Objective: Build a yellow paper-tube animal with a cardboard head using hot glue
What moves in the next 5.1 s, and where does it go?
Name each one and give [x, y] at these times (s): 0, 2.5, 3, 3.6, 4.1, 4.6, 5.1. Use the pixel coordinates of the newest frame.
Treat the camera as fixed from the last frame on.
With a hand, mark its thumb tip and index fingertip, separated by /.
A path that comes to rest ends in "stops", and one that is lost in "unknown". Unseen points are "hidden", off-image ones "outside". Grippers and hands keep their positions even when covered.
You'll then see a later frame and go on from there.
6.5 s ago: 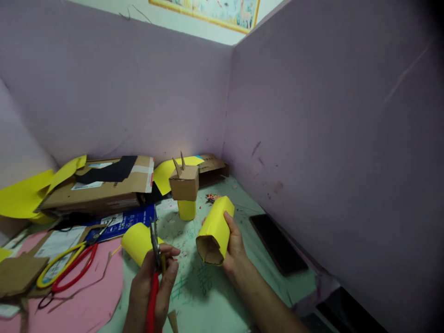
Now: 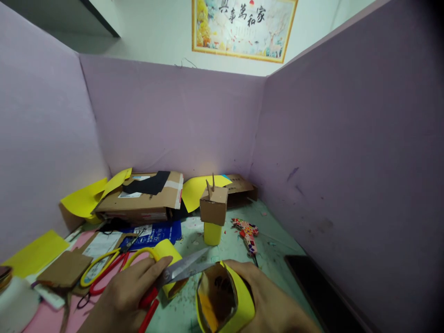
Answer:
large scissors with yellow and red handles: [167, 274] hidden hidden hidden hidden [184, 317] [184, 317]
long yellow paper tube: [224, 300] [238, 295] [230, 313] [212, 285] [230, 298] stops
short yellow paper tube: [212, 233] [212, 233] [212, 233] [212, 233] [212, 233] [226, 234] [227, 249]
right hand: outside/[212, 299] outside/[226, 284] outside/[209, 306] [218, 318]/[221, 256] [222, 228]/[223, 190] [224, 229]/[227, 199] [219, 240]/[220, 224]

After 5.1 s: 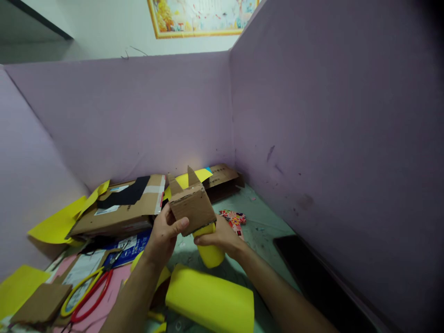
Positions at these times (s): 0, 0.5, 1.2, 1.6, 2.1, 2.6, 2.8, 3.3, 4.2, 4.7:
short yellow paper tube: [160, 277] [160, 277] [160, 277] [160, 277] [160, 277] [160, 277] [160, 277] [133, 266] [126, 253] [155, 259]
cardboard head with ears: [193, 208] [198, 218] [197, 218] [200, 223] [191, 219] [201, 209] [207, 210] [205, 209] [236, 207] [209, 217]
left hand: [190, 218]/[185, 196] [197, 235]/[186, 200] [198, 234]/[182, 200] [139, 264]/[151, 236] [188, 247]/[185, 205] [202, 238]/[191, 202] [156, 268]/[171, 225] [140, 281]/[150, 256] [133, 257]/[125, 238] [159, 274]/[157, 246]
right hand: [193, 243]/[196, 225] [192, 248]/[191, 220] [190, 248]/[193, 218] [197, 248]/[199, 222] [199, 241]/[192, 228] [196, 232]/[200, 204] [200, 228]/[203, 208] [202, 225]/[204, 206] [236, 232]/[234, 223] [205, 239]/[208, 226]

